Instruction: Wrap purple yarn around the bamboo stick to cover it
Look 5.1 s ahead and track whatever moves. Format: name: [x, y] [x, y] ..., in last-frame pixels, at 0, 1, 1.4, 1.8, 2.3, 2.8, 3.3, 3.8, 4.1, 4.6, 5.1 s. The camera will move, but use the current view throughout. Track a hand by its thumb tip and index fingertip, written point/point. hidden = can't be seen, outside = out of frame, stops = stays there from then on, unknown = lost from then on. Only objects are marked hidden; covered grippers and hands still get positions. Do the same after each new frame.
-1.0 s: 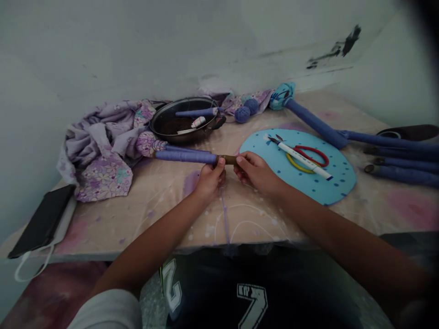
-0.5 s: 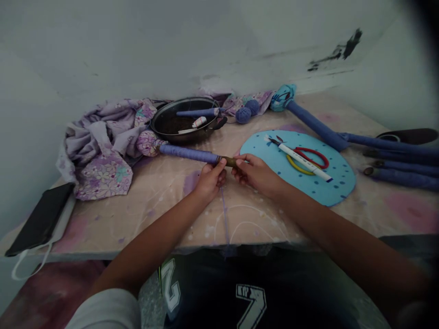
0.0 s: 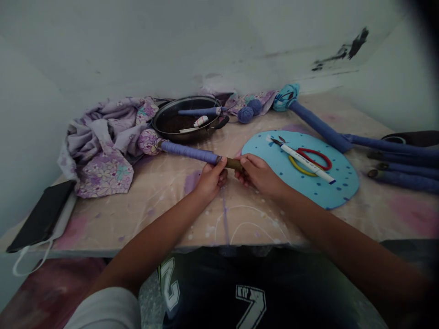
loose purple yarn strand: [227, 230] [227, 230] [227, 230] [226, 233] [227, 228] [227, 226] [226, 226] [224, 215] [224, 213] [221, 202] [222, 195]
left hand: [229, 157]/[223, 166] [227, 158]/[222, 165] [226, 157]/[225, 165] [229, 158]/[226, 164] [224, 156]/[217, 165] [228, 157]/[224, 160] [233, 161]/[229, 166] stops
right hand: [240, 160]/[233, 162] [232, 172]/[235, 166] [237, 166]/[231, 166] [239, 171]/[232, 161] [240, 169]/[235, 160] [239, 169]/[236, 157] [240, 158]/[240, 169] [239, 169]/[242, 163] [243, 159]/[240, 162] [235, 172]/[239, 165] [240, 171]/[240, 167]

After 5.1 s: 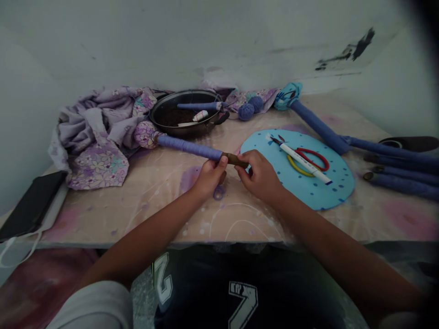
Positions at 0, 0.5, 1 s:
bamboo stick partly wrapped in purple yarn: [203, 152] [199, 153] [197, 158]

